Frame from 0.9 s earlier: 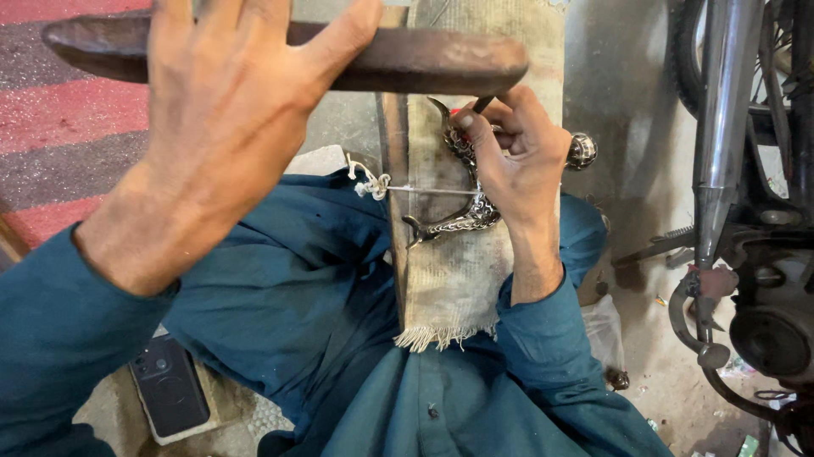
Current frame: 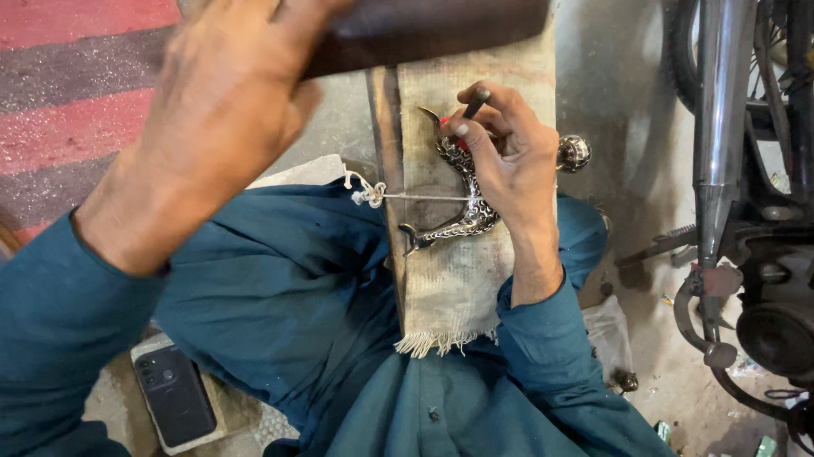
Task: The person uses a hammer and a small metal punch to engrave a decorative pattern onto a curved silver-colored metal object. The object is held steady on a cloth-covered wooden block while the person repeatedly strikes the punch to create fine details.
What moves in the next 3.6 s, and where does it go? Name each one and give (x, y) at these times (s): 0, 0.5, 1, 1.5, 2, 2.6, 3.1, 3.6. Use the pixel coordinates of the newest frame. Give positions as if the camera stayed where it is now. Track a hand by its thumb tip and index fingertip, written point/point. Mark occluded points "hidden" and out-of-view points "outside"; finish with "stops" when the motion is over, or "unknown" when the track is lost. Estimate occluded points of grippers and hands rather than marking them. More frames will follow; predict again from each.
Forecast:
dark wooden mallet stick: (356, 32) (346, 37) (305, 58) (269, 77) (199, 221) (270, 142) (356, 11) (299, 35)
small metal punch with red band: (468, 117) (477, 106) (467, 112) (570, 92) (478, 96) (463, 100) (462, 105) (460, 110)
left hand: (276, 52)/(333, 18) (308, 75)/outside unknown
right hand: (460, 120)/(468, 89) (468, 109)/(479, 85) (463, 111)/(471, 83) (558, 86)/(566, 70) (475, 106)/(477, 81) (457, 116)/(458, 86) (455, 118)/(457, 92) (455, 119)/(456, 85)

